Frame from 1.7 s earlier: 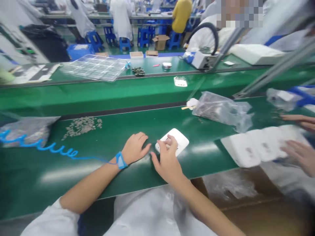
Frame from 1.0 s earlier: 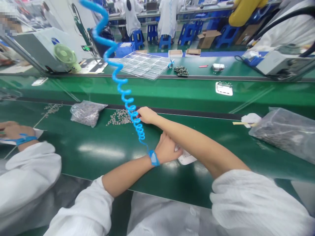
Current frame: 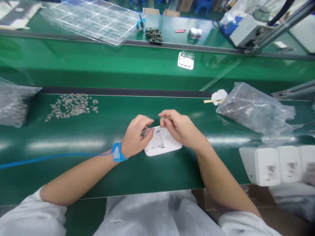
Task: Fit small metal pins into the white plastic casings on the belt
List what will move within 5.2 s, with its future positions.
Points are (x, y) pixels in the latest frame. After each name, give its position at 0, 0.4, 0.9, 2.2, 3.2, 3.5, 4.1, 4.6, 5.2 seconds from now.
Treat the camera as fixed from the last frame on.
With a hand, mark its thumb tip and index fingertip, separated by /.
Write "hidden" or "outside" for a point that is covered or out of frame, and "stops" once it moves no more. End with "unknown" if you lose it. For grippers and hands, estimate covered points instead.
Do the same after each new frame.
white plastic casing: (162, 141) (162, 139) (158, 141) (164, 139) (160, 144) (162, 145) (162, 149) stops
small metal pin: hidden hidden hidden (178, 113) (165, 115) stops
left hand: (151, 127)/(153, 123) (151, 129)/(153, 128) (154, 135)/(156, 131) (152, 136)/(151, 133) (151, 137)/(149, 133) (151, 137)/(151, 135) (158, 143)/(163, 136) (155, 141)/(157, 141) (153, 139)/(155, 133)
right hand: (166, 119)/(159, 116) (169, 123)/(161, 125) (163, 133)/(157, 130) (178, 114)/(179, 113) (203, 113)/(200, 110) (189, 113)/(188, 113) (164, 141)/(165, 137) (164, 142)/(166, 136) (165, 135)/(160, 139)

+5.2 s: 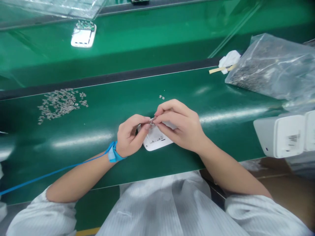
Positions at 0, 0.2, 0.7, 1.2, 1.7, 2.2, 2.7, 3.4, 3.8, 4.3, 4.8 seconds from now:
white plastic casing: (157, 137) (157, 137) (157, 137) (157, 137) (157, 137) (157, 137) (157, 137) (150, 139) (151, 139) stops
left hand: (148, 127)/(148, 120) (149, 126)/(147, 117) (149, 125)/(147, 118) (150, 125)/(149, 118) (145, 121)/(146, 114) (150, 124)/(154, 124) (154, 128)/(152, 130) (143, 122)/(145, 125) (144, 126)/(144, 128) stops
right hand: (160, 121)/(155, 126) (160, 120)/(156, 127) (162, 119)/(156, 125) (160, 120)/(156, 126) (165, 119)/(159, 125) (160, 122)/(155, 124) (157, 130)/(151, 131) (151, 125)/(151, 129) (152, 123)/(151, 128) (158, 129)/(155, 136) (158, 129)/(157, 136)

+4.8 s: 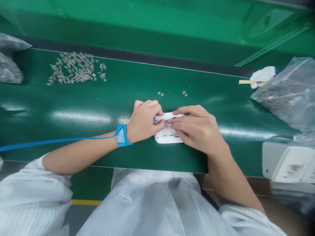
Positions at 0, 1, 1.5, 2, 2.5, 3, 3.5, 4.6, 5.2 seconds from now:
white plastic casing: (168, 129) (171, 132) (168, 134) (169, 133) (170, 133) (167, 132) (164, 129) (87, 107) (87, 107)
white plastic casing: (289, 164) (289, 164) (289, 164) (289, 164) (289, 164) (289, 164) (289, 164) (213, 135) (194, 140)
left hand: (161, 119)/(158, 119) (169, 132)/(166, 138) (168, 133)/(166, 138) (168, 133)/(167, 137) (168, 133)/(166, 138) (166, 131)/(161, 130) (156, 121)/(156, 121) (160, 94)/(160, 98) (168, 100)/(170, 101)
right hand: (177, 123)/(173, 130) (178, 121)/(170, 123) (176, 123)/(171, 128) (175, 123)/(168, 126) (176, 121)/(169, 124) (179, 117)/(172, 119) (179, 115)/(172, 116) (188, 156)/(204, 144) (189, 106)/(185, 106)

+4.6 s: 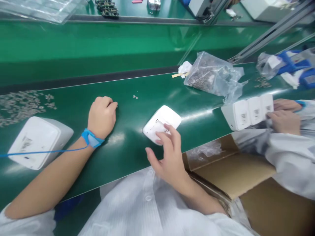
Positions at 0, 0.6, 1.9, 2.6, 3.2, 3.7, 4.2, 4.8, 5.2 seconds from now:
white plastic casing: (162, 124) (147, 133) (147, 128) (138, 125) (138, 125) (139, 123) (139, 123) (138, 121) (142, 121)
small metal pin: hidden hidden (144, 108) (136, 117) (136, 119) hidden hidden hidden hidden
left hand: (115, 107)/(118, 109) (120, 109)/(124, 109) (138, 122)/(134, 121) (131, 116)/(129, 119) (132, 116)/(128, 119) (135, 118)/(130, 119) (134, 118)/(129, 119) (135, 118)/(132, 119) (144, 128)/(143, 132)
right hand: (151, 149)/(156, 134) (132, 109)/(131, 110) (148, 106)/(144, 109) (137, 116)/(138, 120) (137, 117)/(141, 121) (142, 120)/(141, 120) (144, 119)/(143, 123) (147, 117)/(143, 118) (146, 119)/(143, 124)

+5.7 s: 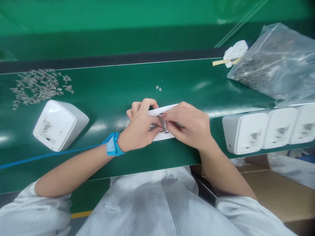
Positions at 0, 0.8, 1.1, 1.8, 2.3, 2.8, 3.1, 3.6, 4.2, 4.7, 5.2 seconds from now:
white plastic casing: (163, 123) (163, 123) (163, 124) (152, 136) (82, 135) stops
white plastic casing: (245, 133) (245, 133) (245, 133) (245, 133) (245, 129) (161, 145) (157, 142) (157, 138) (155, 131) stops
left hand: (160, 126)/(162, 131) (160, 128)/(161, 131) (162, 128)/(161, 132) (136, 143)/(132, 135) (83, 149)/(59, 135) (147, 139)/(148, 126) (145, 141)/(137, 129) (141, 140)/(138, 134) (154, 136)/(157, 137) (155, 137)/(158, 139) (154, 137)/(157, 140)
right hand: (168, 119)/(164, 125) (167, 119)/(163, 125) (167, 120)/(162, 125) (181, 118)/(180, 117) (207, 136)/(254, 126) (159, 137)/(156, 128) (153, 87)/(154, 87) (164, 81)/(162, 80) (157, 104)/(154, 106) (156, 106)/(152, 100) (157, 106)/(147, 106)

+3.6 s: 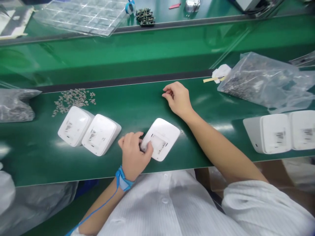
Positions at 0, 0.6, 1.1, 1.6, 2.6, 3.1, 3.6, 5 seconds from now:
white plastic casing: (160, 139) (159, 134) (159, 133) (159, 133) (157, 132) (159, 139) (158, 141) (158, 142)
left hand: (147, 142)/(144, 136) (158, 138)/(161, 139) (159, 139)/(161, 141) (158, 140)/(160, 142) (155, 141)/(154, 140) (148, 146)/(154, 147) (143, 145)/(146, 143) (144, 146)/(148, 147)
right hand: (165, 94)/(163, 93) (159, 110)/(156, 111) (158, 112)/(155, 107) (159, 112)/(151, 112) (245, 68)/(236, 66) (254, 80)/(260, 75) (239, 80)/(246, 72) (259, 71)/(263, 64)

